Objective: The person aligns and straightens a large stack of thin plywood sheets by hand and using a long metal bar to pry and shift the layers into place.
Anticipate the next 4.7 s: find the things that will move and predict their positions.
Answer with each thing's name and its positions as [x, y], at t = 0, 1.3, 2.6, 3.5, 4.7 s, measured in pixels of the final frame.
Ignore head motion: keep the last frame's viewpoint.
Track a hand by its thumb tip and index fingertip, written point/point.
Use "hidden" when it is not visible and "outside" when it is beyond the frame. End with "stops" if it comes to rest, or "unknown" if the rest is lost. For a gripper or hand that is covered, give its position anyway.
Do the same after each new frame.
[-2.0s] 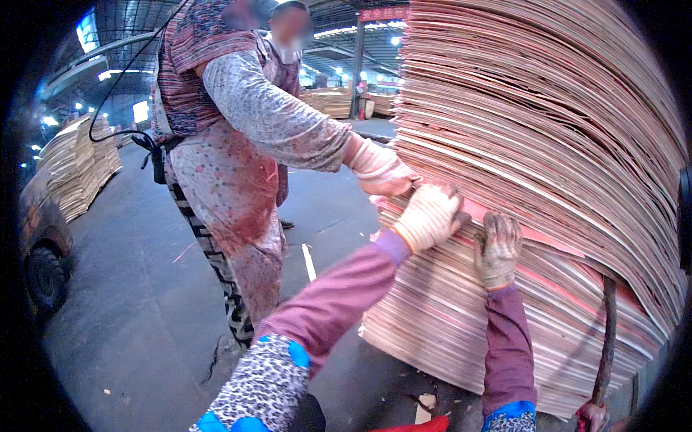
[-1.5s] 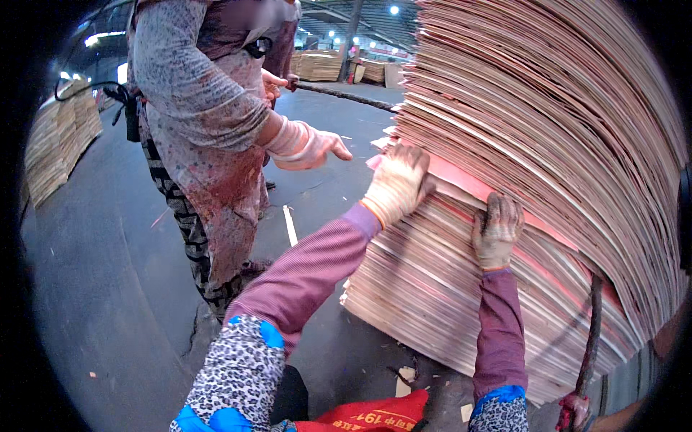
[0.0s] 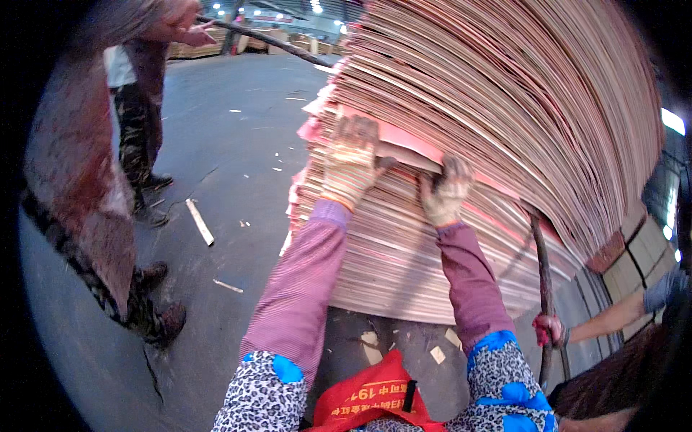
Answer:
left hand: [388, 162]/[373, 123] [373, 157]/[363, 122] [379, 151]/[360, 119] [372, 145]/[370, 126] [382, 137]/[383, 126]
right hand: [420, 178]/[443, 157] [415, 177]/[442, 150] [422, 172]/[433, 157] [419, 174]/[429, 152] [435, 131]/[468, 110]

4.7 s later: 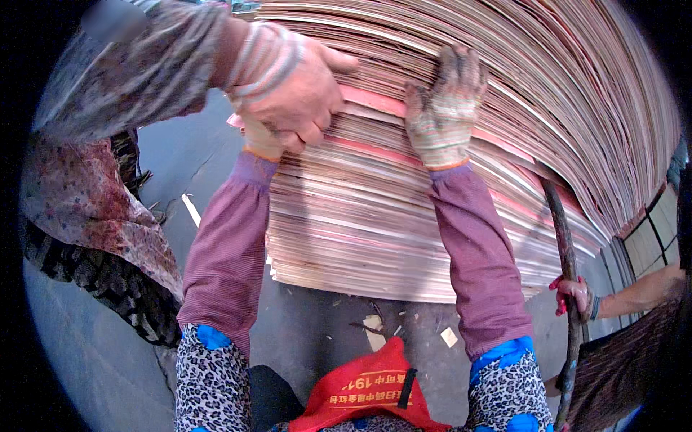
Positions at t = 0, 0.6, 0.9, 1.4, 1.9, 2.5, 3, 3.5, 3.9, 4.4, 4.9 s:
thin pink and pale plywood sheet: [378, 103] [393, 100] [392, 106] [373, 103] [373, 103] [378, 105] [412, 112] [401, 108] [391, 107] [387, 102] [394, 99]
left hand: [336, 105]/[333, 92] [306, 112]/[312, 102] [302, 124]/[311, 112] [290, 120]/[298, 120] [287, 115]/[284, 100] [361, 145]/[374, 111] [313, 96]/[324, 80] [310, 101]/[328, 81] [292, 97]/[311, 80] [281, 91]/[292, 75] [290, 83]/[300, 68]
right hand: [399, 85]/[440, 51] [411, 78]/[439, 41] [420, 77]/[456, 37] [393, 68]/[425, 28] [408, 77]/[436, 27] [393, 69]/[421, 25] [472, 144]/[479, 130] [469, 144]/[465, 126] [471, 145]/[470, 129] [470, 144]/[466, 124] [480, 143]/[478, 130]

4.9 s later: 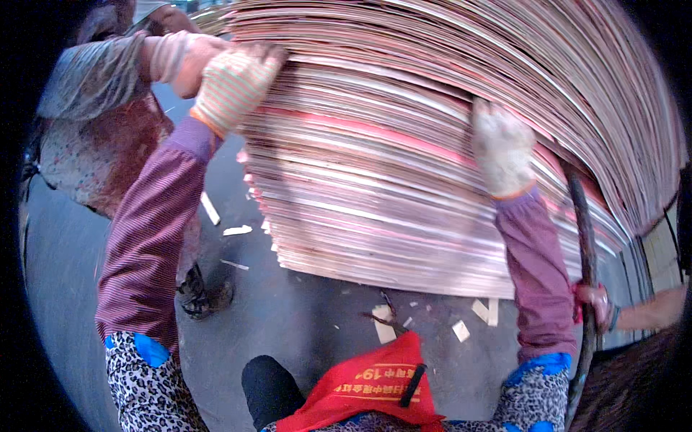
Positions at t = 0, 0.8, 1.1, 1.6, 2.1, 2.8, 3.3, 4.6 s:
thin pink and pale plywood sheet: [378, 73] [352, 76] [342, 78] [299, 75] [317, 70] [306, 75] [304, 74] [271, 72]
left hand: [265, 68]/[274, 51] [250, 95]/[260, 65] [247, 87]/[255, 65] [247, 88]/[259, 69] [266, 79]/[265, 67] [261, 83]/[268, 65] [262, 86]/[269, 66] [237, 87]/[239, 60]
right hand: [482, 119]/[479, 103] [482, 130]/[475, 105] [419, 140]/[406, 109] [337, 86]/[330, 75] [356, 80]/[348, 72] [318, 115]/[322, 76] [329, 94]/[334, 77] [300, 81]/[288, 61]

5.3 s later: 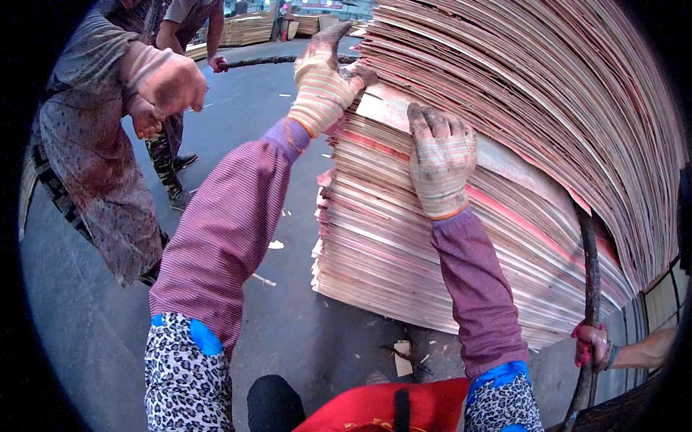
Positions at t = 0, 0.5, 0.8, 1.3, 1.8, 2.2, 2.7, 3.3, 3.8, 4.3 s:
thin pink and pale plywood sheet: [394, 110] [391, 108] [392, 99] [397, 101] [398, 107] [396, 101] [390, 99] [394, 84] [395, 80] [395, 78]
left hand: [369, 73]/[346, 26] [360, 75]/[345, 27] [328, 78]/[334, 48] [293, 49]/[302, 27] [346, 90]/[361, 79] [333, 104]/[364, 71] [334, 109]/[354, 80] [346, 118]/[361, 89] [355, 121]/[367, 87] [355, 129]/[367, 84]
right hand: [417, 129]/[412, 106] [417, 127]/[410, 105] [421, 124]/[413, 106] [424, 123]/[419, 107] [422, 127]/[418, 108] [419, 120]/[418, 105] [415, 118]/[412, 101] [427, 100]/[433, 93] [424, 96]/[433, 95] [421, 100]/[429, 92]

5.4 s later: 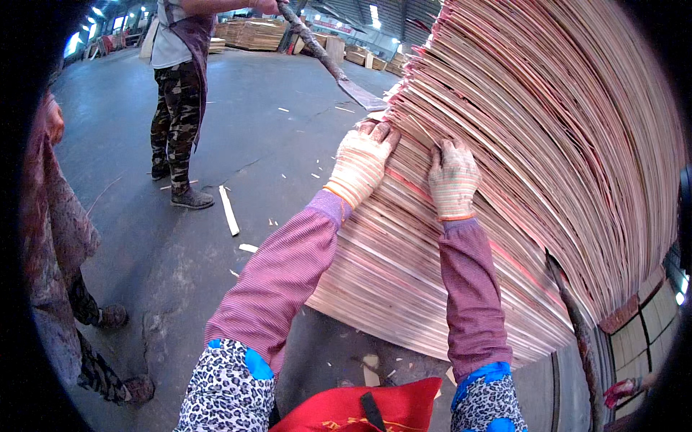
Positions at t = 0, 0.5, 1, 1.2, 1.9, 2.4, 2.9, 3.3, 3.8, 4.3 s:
left hand: [380, 157]/[396, 132] [379, 151]/[396, 129] [377, 148]/[396, 129] [376, 151]/[396, 129] [377, 153]/[395, 128] [380, 209]/[400, 189] [406, 183]/[417, 146] [404, 180]/[412, 139] [414, 183]/[422, 149] [427, 188]/[426, 149]

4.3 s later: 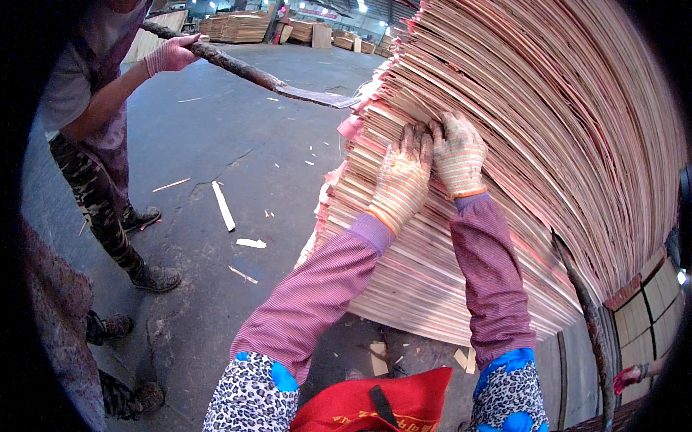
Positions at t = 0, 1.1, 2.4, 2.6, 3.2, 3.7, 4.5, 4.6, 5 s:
thin pink and pale plywood sheet: [419, 111] [428, 112] [442, 141] [468, 149] [457, 134] stops
left hand: [426, 169]/[424, 128] [433, 161]/[434, 131] [437, 159]/[443, 145] [433, 159]/[443, 152] [453, 189]/[440, 159] [442, 176]/[436, 141] [440, 172]/[438, 141] stops
right hand: [433, 123]/[440, 119] [443, 122]/[449, 117] [444, 156]/[470, 133] [482, 186]/[527, 152] [495, 174]/[524, 138] stops

